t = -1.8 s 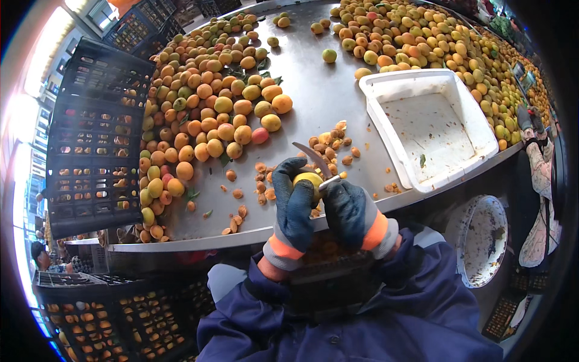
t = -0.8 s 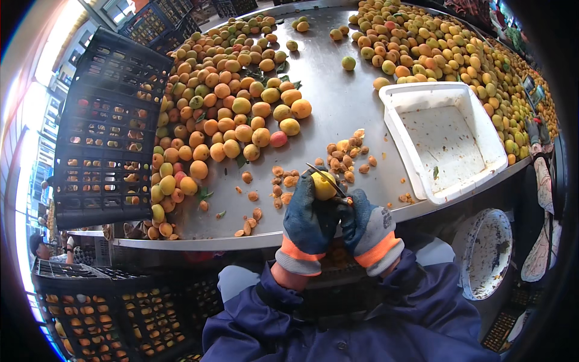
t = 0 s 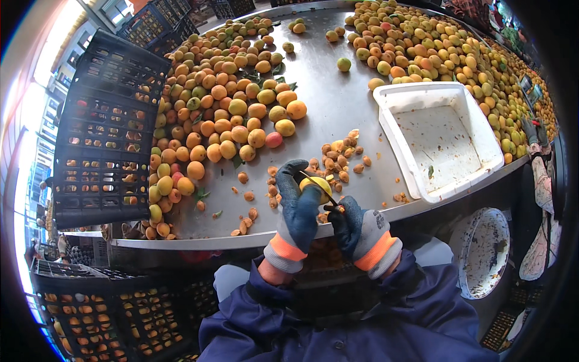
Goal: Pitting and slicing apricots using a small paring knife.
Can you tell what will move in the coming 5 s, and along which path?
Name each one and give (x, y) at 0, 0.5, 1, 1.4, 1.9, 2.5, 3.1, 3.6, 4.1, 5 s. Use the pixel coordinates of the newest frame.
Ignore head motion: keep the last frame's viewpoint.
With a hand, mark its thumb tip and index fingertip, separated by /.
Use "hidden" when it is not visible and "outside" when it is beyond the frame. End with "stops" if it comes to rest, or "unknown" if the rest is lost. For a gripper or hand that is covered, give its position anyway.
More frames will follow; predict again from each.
red-handled curved paring knife: (334, 202) (337, 202) (338, 239) (345, 294) (354, 313) (351, 298) (350, 300) (388, 288) (363, 298) (326, 316)
yellow apricot: (316, 190) (322, 189) (317, 232) (324, 298) (337, 319) (336, 315) (332, 313) (343, 318) (346, 318) (331, 305)
left hand: (309, 181)/(306, 162) (302, 177)/(322, 157) (318, 235)/(311, 196) (318, 305)/(322, 249) (350, 321)/(343, 281) (340, 320)/(322, 272) (343, 310)/(307, 270) (347, 325)/(344, 303) (350, 328)/(348, 282) (331, 283)/(351, 269)
right hand: (333, 211)/(340, 207) (332, 211)/(337, 199) (334, 258)/(340, 247) (330, 307)/(342, 282) (337, 334)/(349, 317) (334, 323)/(348, 305) (341, 321)/(353, 305) (377, 317)/(369, 280) (353, 309)/(354, 296) (324, 316)/(337, 302)

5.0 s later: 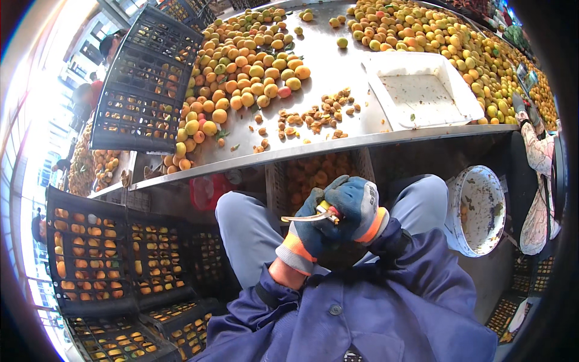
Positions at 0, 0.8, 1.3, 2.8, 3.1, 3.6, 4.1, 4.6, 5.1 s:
red-handled curved paring knife: (321, 215) (348, 165) (350, 184) (399, 162) (385, 133) (372, 127) (363, 126) (360, 123) (363, 120)
yellow apricot: (327, 210) (340, 191) (334, 206) (332, 179) (328, 157) (322, 133) (319, 121) (311, 123) (303, 128)
left hand: (326, 192)/(344, 182) (327, 184)/(333, 179) (331, 189)/(343, 177) (336, 178)/(340, 165) (326, 149)/(334, 138) (321, 124)/(329, 123) (320, 121)/(322, 112) (309, 112)/(315, 113) (299, 112)/(303, 120)
right hand: (320, 214)/(331, 201) (348, 169)/(333, 184) (336, 191)/(338, 181) (364, 153)/(361, 157) (349, 130)/(348, 138) (344, 121)/(336, 128) (347, 114)/(336, 119) (345, 104)/(334, 108) (354, 103)/(349, 114)

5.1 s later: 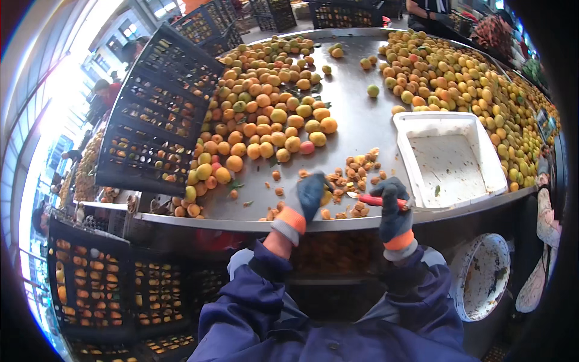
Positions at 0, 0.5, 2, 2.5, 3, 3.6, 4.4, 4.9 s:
red-handled curved paring knife: (391, 203) (395, 202) (369, 199) (364, 200) (359, 193) (353, 200) (352, 202) (354, 211)
red-blushed orange apricot: (307, 148) (307, 148) (351, 201) (345, 200) (344, 198) (339, 188) (338, 189) (339, 197)
left hand: (323, 178)/(326, 184) (294, 156)/(294, 153) (353, 205)/(357, 195) (348, 200)/(352, 191) (345, 196)/(349, 189) (335, 191)/(347, 183) (334, 185)/(347, 183) (333, 192)/(348, 188)
right hand: (386, 184)/(377, 192) (375, 205)/(387, 197) (369, 209)/(359, 209) (355, 209)/(359, 206) (350, 207)/(348, 206) (346, 209)/(345, 205) (344, 209)/(348, 197) (344, 219)/(348, 199)

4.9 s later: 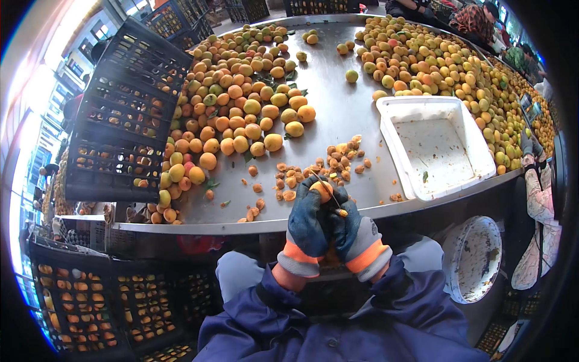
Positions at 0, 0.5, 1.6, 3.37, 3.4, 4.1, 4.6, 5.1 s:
red-handled curved paring knife: (337, 205) (342, 245) (354, 280) (351, 292) (352, 293) (340, 287) (339, 285) (343, 247)
red-blushed orange apricot: (321, 192) (327, 237) (341, 280) (332, 292) (332, 291) (323, 284) (329, 280) (328, 244)
left hand: (314, 187)/(330, 181) (322, 244)/(321, 198) (345, 281)/(311, 224) (345, 288)/(309, 238) (344, 288)/(310, 238) (335, 280)/(304, 228) (329, 287)/(328, 241) (337, 258)/(325, 242)
right hand: (328, 215)/(330, 192) (332, 258)/(332, 232) (343, 293)/(350, 281) (348, 310)/(358, 298) (347, 313)/(357, 300) (341, 302)/(347, 292) (339, 303)/(339, 291) (335, 255)/(335, 244)

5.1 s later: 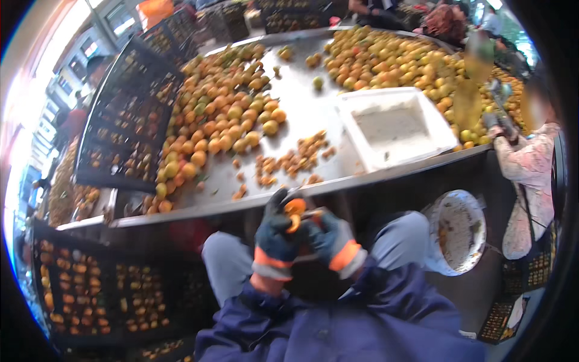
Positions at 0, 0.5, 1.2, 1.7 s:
red-handled curved paring knife: (310, 215) (311, 194) (310, 206) (310, 216)
red-blushed orange apricot: (295, 212) (294, 208) (301, 229) (302, 234)
left hand: (305, 223)/(292, 210) (293, 207)/(289, 200) (297, 227)/(302, 225) (298, 231)/(299, 208)
right hand: (303, 222)/(303, 215) (299, 207)/(302, 196) (300, 217)/(304, 208) (301, 229)/(307, 210)

